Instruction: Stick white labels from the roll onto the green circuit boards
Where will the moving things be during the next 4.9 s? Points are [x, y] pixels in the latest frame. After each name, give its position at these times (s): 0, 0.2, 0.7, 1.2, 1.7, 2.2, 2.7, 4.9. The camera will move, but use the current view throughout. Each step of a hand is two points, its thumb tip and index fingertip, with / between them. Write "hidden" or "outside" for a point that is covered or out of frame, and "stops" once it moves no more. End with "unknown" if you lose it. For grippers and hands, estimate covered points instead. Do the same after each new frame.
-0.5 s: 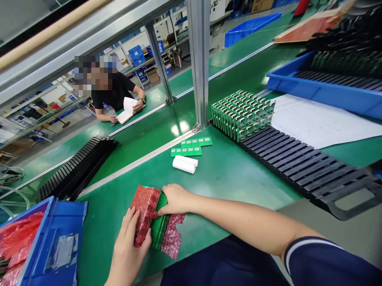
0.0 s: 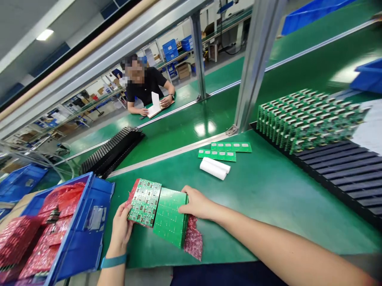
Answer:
red bubble wrap: [192, 238] [153, 215] [152, 193] [147, 182] [147, 182] [147, 182] [134, 176] [132, 176]
stack of circuit boards with components showing: [145, 202] [140, 203] [126, 192] [119, 193] stops
stack of plain green circuit boards: [171, 216] [174, 218] [183, 199] [184, 188] [187, 205] [186, 197] [195, 209] [194, 190]
left hand: [132, 203]/[131, 202] [129, 203]/[129, 203] [114, 195]/[115, 196] [123, 204]/[113, 202] [186, 198]/[184, 193] [181, 194]/[184, 188] [144, 179]/[142, 178] [189, 206]/[180, 173]
right hand: [181, 210]/[182, 199] [182, 208]/[182, 197] [189, 192]/[190, 181] [193, 188]/[191, 172] [183, 192]/[186, 169] [185, 191]/[187, 167] [192, 206]/[182, 182] [215, 177]/[210, 160]

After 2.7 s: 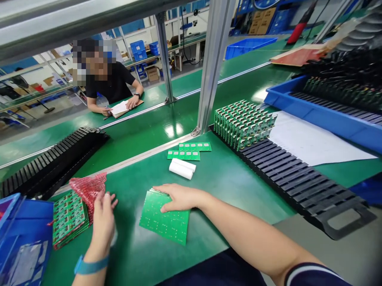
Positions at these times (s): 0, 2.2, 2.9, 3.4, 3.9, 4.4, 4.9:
stack of plain green circuit boards: [165, 216] [164, 196] [120, 182] [114, 179] [115, 187] stops
green circuit board: hidden hidden hidden [139, 182] [171, 203] stops
roll of white labels: [182, 168] [180, 169] [174, 169] [187, 154] [162, 179] [143, 187] [145, 199]
left hand: [104, 193]/[104, 191] [159, 214]/[149, 179] [123, 192]/[106, 175] [139, 197]/[126, 171] [162, 196]/[144, 174] [141, 189]/[144, 189] [150, 202]/[144, 186]
right hand: [162, 215]/[152, 189] [183, 178]/[178, 162] [182, 176]/[174, 166] [186, 160]/[182, 154] [163, 176]/[161, 180] [153, 200]/[150, 179] [151, 191]/[158, 199]

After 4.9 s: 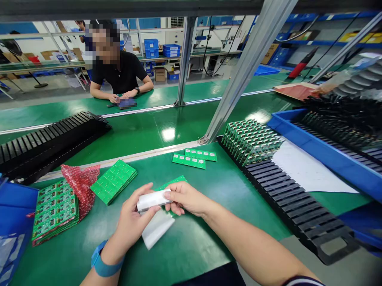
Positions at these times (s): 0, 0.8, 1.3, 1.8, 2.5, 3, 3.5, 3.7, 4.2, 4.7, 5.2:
green circuit board: [173, 186] [173, 198] [172, 190] [172, 190] [171, 191] [172, 184] [170, 182] [176, 186] [175, 200] [172, 203] [174, 197]
roll of white labels: [153, 200] [139, 206] [159, 213] [159, 220] [161, 225] [158, 218] [166, 229] [170, 237] [166, 243] [152, 222] [156, 214]
left hand: [157, 204]/[151, 186] [144, 206]/[142, 201] [162, 217]/[161, 210] [163, 226]/[162, 215] [165, 230]/[166, 224] [161, 220]/[164, 213] [168, 234]/[173, 223] [170, 243]/[175, 236] [162, 250]/[169, 246] [157, 230]/[159, 221] [161, 220]/[160, 212]
right hand: [163, 192]/[165, 202] [183, 211]/[175, 176] [175, 205]/[168, 195] [169, 219]/[167, 214] [178, 208]/[175, 179] [170, 213]/[163, 210] [174, 202]/[169, 193] [178, 201]/[179, 188] [173, 214]/[177, 193] [180, 223]/[168, 206] [187, 219]/[171, 195]

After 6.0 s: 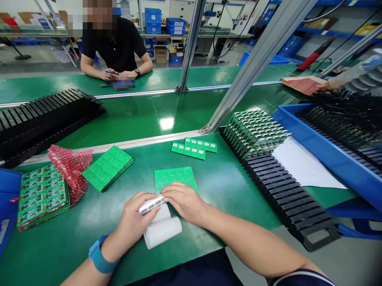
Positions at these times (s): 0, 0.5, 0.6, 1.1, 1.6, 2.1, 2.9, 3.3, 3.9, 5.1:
roll of white labels: [152, 205] [154, 202] [157, 205] [161, 208] [161, 208] [160, 208] [150, 203] [155, 201] [161, 209] [158, 206]
left hand: [156, 205]/[159, 199] [156, 204]/[159, 199] [159, 207]/[162, 201] [161, 210]/[166, 204] [162, 210]/[166, 203] [162, 210]/[165, 203] [158, 205]/[154, 201] [157, 204]/[154, 203] [161, 210]/[162, 206] [161, 208]/[160, 203]
right hand: [165, 198]/[159, 199] [168, 182]/[167, 186] [166, 172]/[166, 176] [160, 173]/[160, 176] [159, 174]/[159, 176] [158, 172]/[160, 167] [158, 199]/[156, 200] [166, 183]/[165, 187] [165, 174]/[166, 176] [196, 150]/[199, 148]

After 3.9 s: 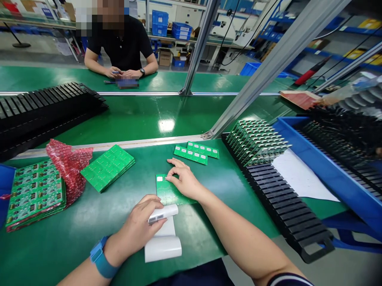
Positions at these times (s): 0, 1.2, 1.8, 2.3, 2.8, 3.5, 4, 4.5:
roll of white labels: [163, 214] [159, 210] [161, 212] hidden hidden [166, 215] [168, 220] [164, 219]
green circuit board with a row of five labels: hidden hidden [263, 155] [308, 161] [242, 177] [198, 185] [197, 186] [226, 182]
right hand: [167, 177]/[168, 180] [201, 155]/[203, 153] [253, 151]/[260, 156] [342, 168]/[342, 176] [276, 176]/[277, 185] [214, 175]/[217, 179] [199, 208]/[195, 176] [246, 192]/[210, 175]

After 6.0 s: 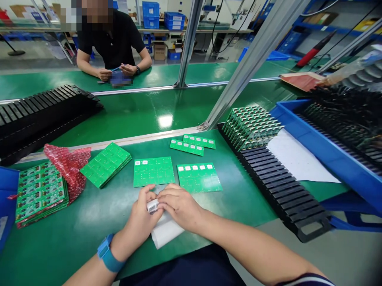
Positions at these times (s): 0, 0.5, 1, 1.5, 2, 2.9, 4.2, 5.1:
roll of white labels: [154, 206] [155, 202] [162, 188] [162, 187] [161, 187] [146, 186] [161, 188] [165, 192]
left hand: [159, 205]/[155, 187] [160, 203]/[158, 194] [161, 190]/[162, 187] [161, 191]/[161, 186] [160, 190]/[159, 184] [152, 187]/[146, 163] [160, 190]/[162, 184] [164, 195]/[166, 190]
right hand: [158, 202]/[155, 207] [162, 189]/[160, 193] [154, 160]/[154, 162] [154, 162]/[154, 164] [153, 162]/[153, 152] [147, 185]/[147, 189] [171, 161]/[171, 164] [165, 166]/[163, 168]

